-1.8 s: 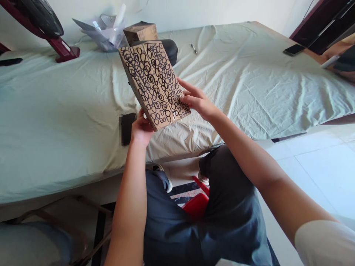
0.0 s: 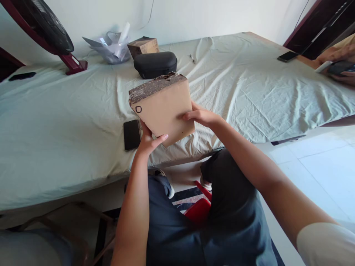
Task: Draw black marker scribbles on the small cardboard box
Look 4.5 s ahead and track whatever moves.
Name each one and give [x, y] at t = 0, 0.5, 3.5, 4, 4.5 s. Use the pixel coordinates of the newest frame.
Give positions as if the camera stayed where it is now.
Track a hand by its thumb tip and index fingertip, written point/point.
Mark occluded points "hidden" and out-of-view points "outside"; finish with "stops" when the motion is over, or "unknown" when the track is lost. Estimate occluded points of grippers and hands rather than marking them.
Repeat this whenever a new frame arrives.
cardboard box with black scribbles: [163, 109] [164, 107] [136, 113] [125, 116] [149, 123]
left hand: [168, 136]/[149, 113] [168, 136]/[151, 115] [127, 136]/[126, 138] [96, 147]/[109, 124] [135, 132]/[146, 126]
right hand: [183, 117]/[171, 98] [183, 119]/[171, 102] [161, 143]/[155, 87] [158, 113]/[144, 118] [180, 108]/[177, 106]

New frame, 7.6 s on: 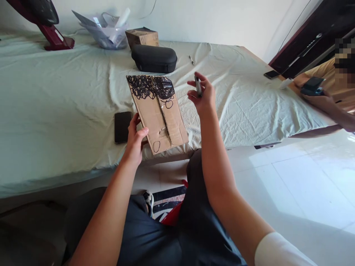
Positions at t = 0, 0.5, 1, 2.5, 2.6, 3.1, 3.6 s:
cardboard box with black scribbles: [158, 112] [157, 113] [156, 113] [136, 107] stops
black marker: [198, 86] [178, 93] [175, 100] [183, 110] [181, 113] [177, 113] [174, 111]
right hand: [199, 85]/[193, 74] [157, 81]/[159, 82] [153, 99]/[160, 96] [186, 115]/[181, 110] [186, 116]/[181, 114] [181, 115]/[176, 112] [178, 113]/[174, 111]

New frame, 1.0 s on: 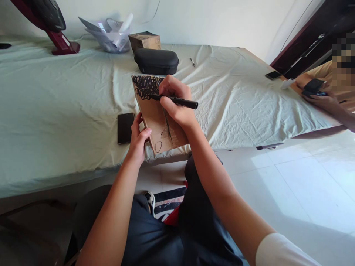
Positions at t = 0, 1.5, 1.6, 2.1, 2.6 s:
cardboard box with black scribbles: [158, 115] [139, 108] stops
black marker: [176, 101] [184, 111] [183, 114] [178, 114] [176, 112]
left hand: [150, 129]/[144, 114] [132, 122]/[131, 116] [132, 122]/[130, 117] [134, 124]/[131, 118] [134, 124]/[131, 119]
right hand: [156, 100]/[162, 97] [188, 116]/[182, 111] [187, 117]/[182, 115] [183, 116]/[178, 113] [180, 114]/[176, 112]

